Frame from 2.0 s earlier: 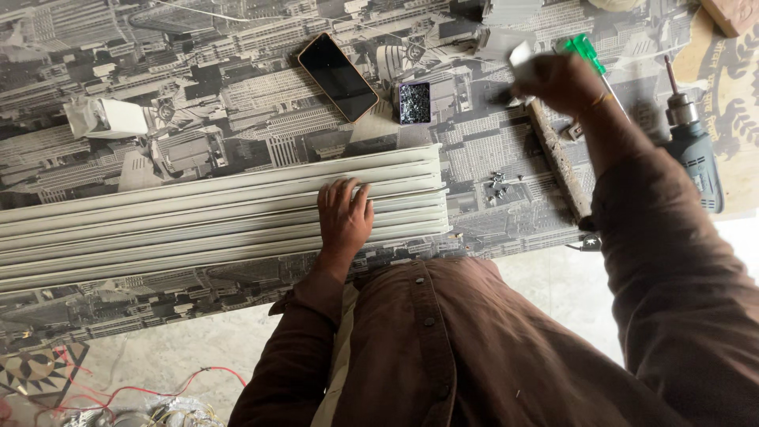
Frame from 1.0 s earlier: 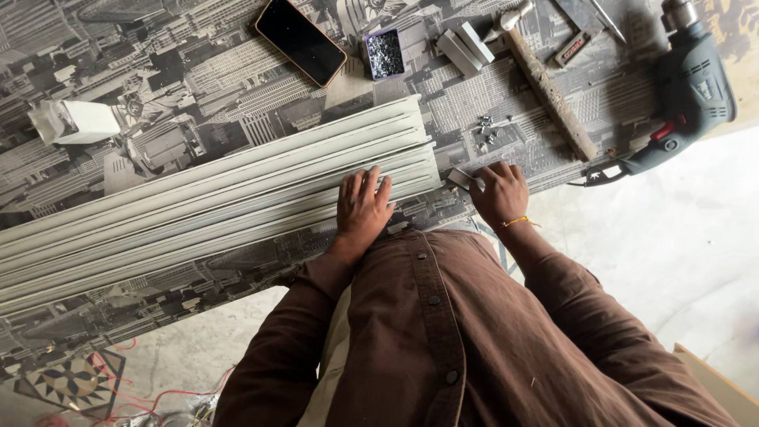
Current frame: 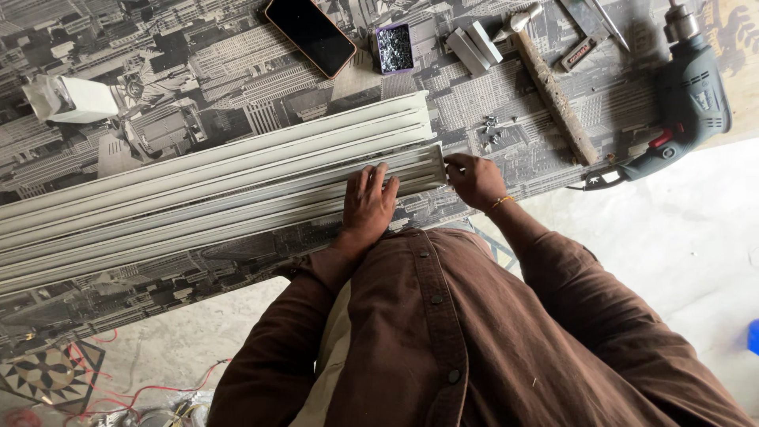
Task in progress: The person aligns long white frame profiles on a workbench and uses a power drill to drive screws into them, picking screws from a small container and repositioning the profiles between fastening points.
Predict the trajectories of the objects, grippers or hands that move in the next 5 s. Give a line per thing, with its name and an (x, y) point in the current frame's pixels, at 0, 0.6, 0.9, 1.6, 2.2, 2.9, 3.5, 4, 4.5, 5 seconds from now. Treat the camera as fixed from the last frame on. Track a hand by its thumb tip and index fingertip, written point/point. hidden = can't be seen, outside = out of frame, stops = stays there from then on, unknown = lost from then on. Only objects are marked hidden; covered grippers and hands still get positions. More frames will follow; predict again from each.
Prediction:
wooden-handled hammer: (553, 93) (553, 93) (553, 93) (553, 93) (553, 93) (553, 93) (551, 77) (505, 183) (489, 186) (489, 181)
white end cap: (484, 44) (488, 45) (493, 45) (454, 107) (438, 110) (433, 116) stops
left hand: (391, 192)/(392, 179) (414, 191)/(394, 168) (384, 155)/(371, 122) (385, 151)/(375, 120) (378, 144)/(373, 122) (381, 144)/(375, 124) (394, 149)/(391, 98) (414, 142)/(431, 93) stops
right hand: (451, 167)/(445, 160) (495, 58)/(500, 50) (509, 51)/(510, 43) (462, 116)/(468, 110) (444, 117)/(451, 111) (446, 125)/(437, 116) (554, 107)/(568, 85) (513, 181)/(502, 171) (488, 195)/(492, 169) (481, 196)/(491, 169)

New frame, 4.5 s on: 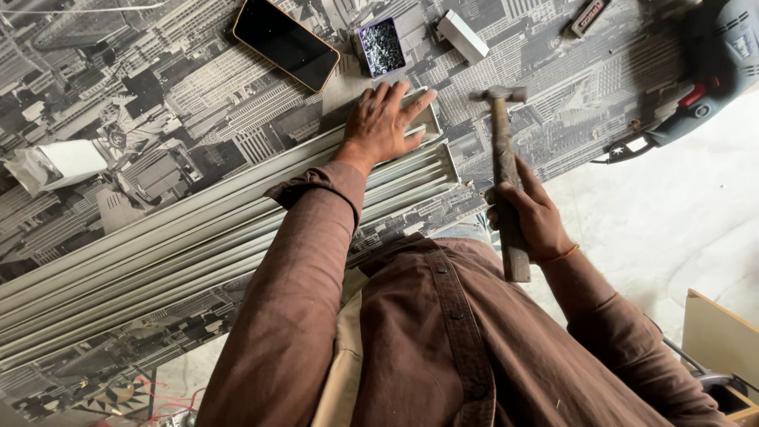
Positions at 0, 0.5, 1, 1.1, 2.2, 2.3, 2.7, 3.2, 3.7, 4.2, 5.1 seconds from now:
power drill: (726, 50) (726, 50) (726, 50) (726, 50) (726, 50) (726, 50) (726, 50) (726, 50) (726, 50) (726, 50) (731, 64)
wooden-handled hammer: (508, 184) (507, 181) (531, 209) (536, 218) (530, 240) (554, 209) (586, 64) (582, 72) stops
left hand: (419, 132)/(433, 89) (420, 132)/(433, 88) (427, 140)/(435, 88) (435, 154)/(441, 97) (439, 193)/(448, 146) (438, 192)/(448, 144) (486, 159)/(488, 117) (481, 105)/(482, 97) (477, 110)/(471, 104) (478, 133)/(486, 127) (457, 198)/(458, 188)
right hand: (506, 187)/(506, 155) (498, 190)/(504, 156) (528, 208)/(525, 174) (534, 218)/(530, 185) (523, 238)/(522, 201) (538, 225)/(547, 181) (569, 93)/(582, 52) (507, 99)/(501, 91) (512, 102)/(509, 94) (680, 76)/(698, 69) (731, 117)/(697, 122)

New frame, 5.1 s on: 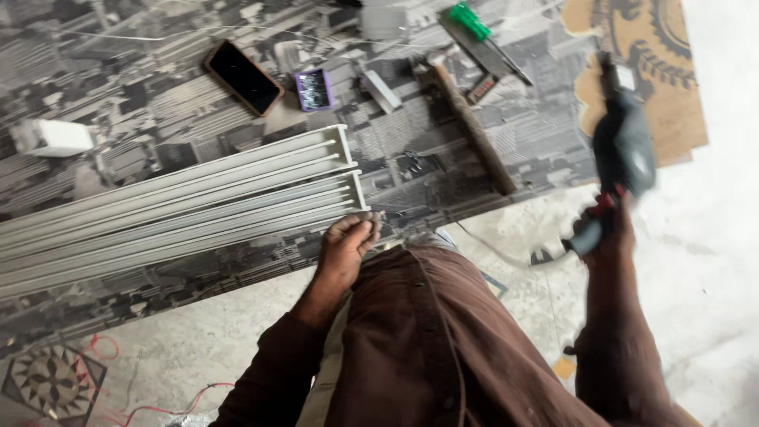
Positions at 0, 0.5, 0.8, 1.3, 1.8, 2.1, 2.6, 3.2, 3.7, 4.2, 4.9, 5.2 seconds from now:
power drill: (621, 148) (560, 295) (441, 335) (405, 354) (416, 337) (421, 328) (393, 303) (378, 301) (362, 300) (353, 286) (455, 344) (420, 330)
left hand: (365, 224)/(368, 216) (340, 220)/(344, 213) (293, 225)/(300, 224) (282, 226)/(291, 227) (302, 197)/(313, 199) (353, 238)/(368, 188) (362, 237)/(376, 197) (364, 238)/(376, 201) (367, 226)/(378, 207) (370, 236)/(381, 204) (330, 178)/(334, 168) (333, 201)/(327, 193)
right hand: (630, 196)/(605, 198) (573, 354)/(551, 301) (451, 385)/(464, 321) (404, 408)/(432, 343) (412, 393)/(443, 338) (422, 393)/(461, 335) (393, 366)/(436, 304) (380, 365)/(417, 299) (395, 365)/(388, 295) (382, 343)/(366, 282) (441, 408)/(486, 356) (411, 387)/(455, 335)

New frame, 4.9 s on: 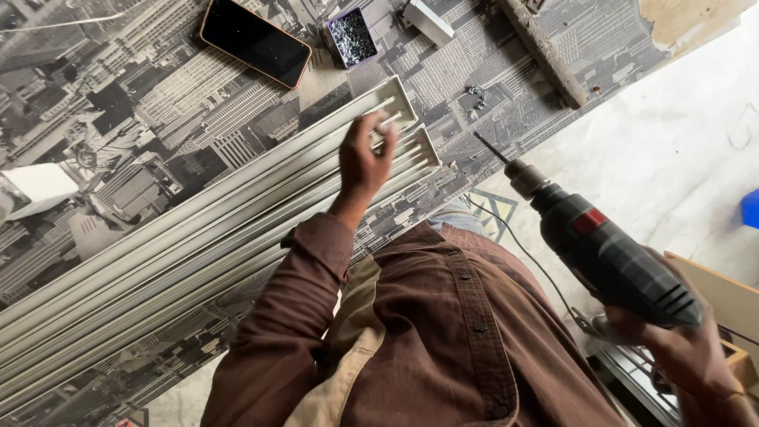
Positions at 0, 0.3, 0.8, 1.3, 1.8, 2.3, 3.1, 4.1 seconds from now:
power drill: (607, 255) (562, 253) (563, 202) (558, 176) (585, 192) (572, 237) (550, 259) (586, 208)
left hand: (395, 131)/(386, 120) (396, 157)/(384, 150) (422, 172)/(402, 141) (428, 172)/(407, 142) (420, 164)/(393, 140) (399, 161)/(409, 166) (409, 162)/(416, 170) (421, 174)/(417, 167)
right hand: (617, 316)/(630, 257) (574, 308)/(587, 249) (586, 249)/(588, 190) (589, 218)/(586, 156) (627, 241)/(615, 181) (607, 292)/(599, 227) (570, 313)/(577, 244) (613, 265)/(626, 185)

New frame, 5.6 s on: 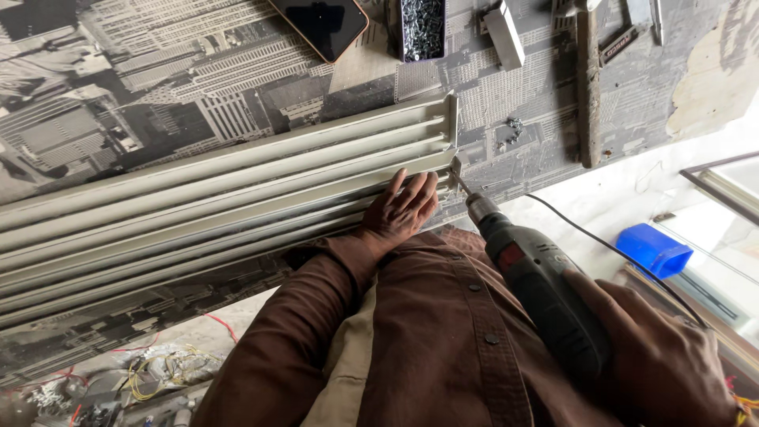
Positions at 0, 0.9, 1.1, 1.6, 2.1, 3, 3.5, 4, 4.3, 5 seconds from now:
power drill: (540, 291) (551, 286) (548, 276) (560, 283) (622, 260) (651, 228) (636, 230) (577, 263) (534, 289) (563, 272)
left hand: (436, 199)/(433, 183) (441, 204)/(436, 192) (440, 201)/(437, 188) (428, 191)/(429, 177) (471, 146)/(478, 139) (472, 111)/(470, 111) (481, 150)/(486, 141) (428, 161)/(433, 163) (398, 174)/(404, 175) (403, 131)/(386, 136)
right hand: (579, 346)/(577, 273) (611, 336)/(586, 272) (601, 319)/(563, 257) (585, 336)/(582, 254) (611, 303)/(626, 274) (649, 270)/(657, 230) (639, 277)/(643, 223) (588, 309)/(593, 248) (544, 338)/(553, 272) (554, 325)/(581, 263)

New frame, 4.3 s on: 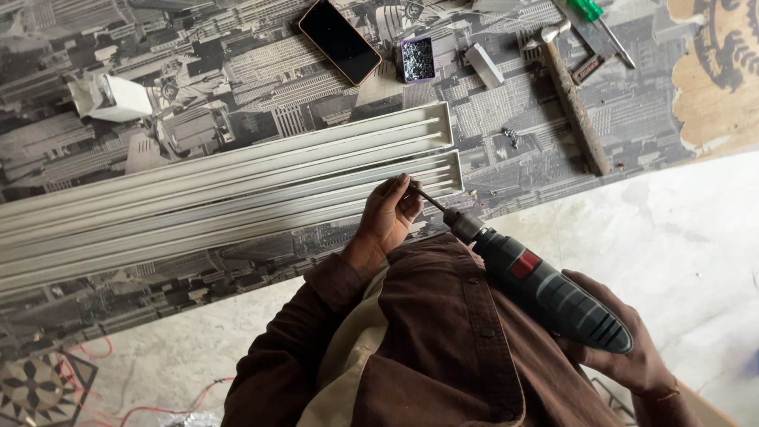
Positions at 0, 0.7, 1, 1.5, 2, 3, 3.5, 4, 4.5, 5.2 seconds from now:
power drill: (548, 291) (567, 256) (582, 205) (572, 172) (573, 164) (587, 167) (564, 155) (587, 192) (526, 282) (536, 288)
left hand: (404, 178)/(411, 181) (411, 150)/(399, 157) (427, 163)/(409, 113) (428, 164)/(415, 116) (430, 164)/(416, 117) (432, 153)/(418, 116) (436, 156)/(422, 117) (438, 152)/(415, 108) (349, 146)/(350, 139) (409, 153)/(417, 154)
right hand: (565, 347)/(569, 275) (562, 312)/(590, 251) (597, 267)/(619, 190) (594, 225)/(605, 146) (593, 215)/(600, 136) (620, 203)/(614, 120) (598, 190)/(562, 124) (593, 246)/(597, 165) (532, 339)/(553, 271) (544, 347)/(558, 276)

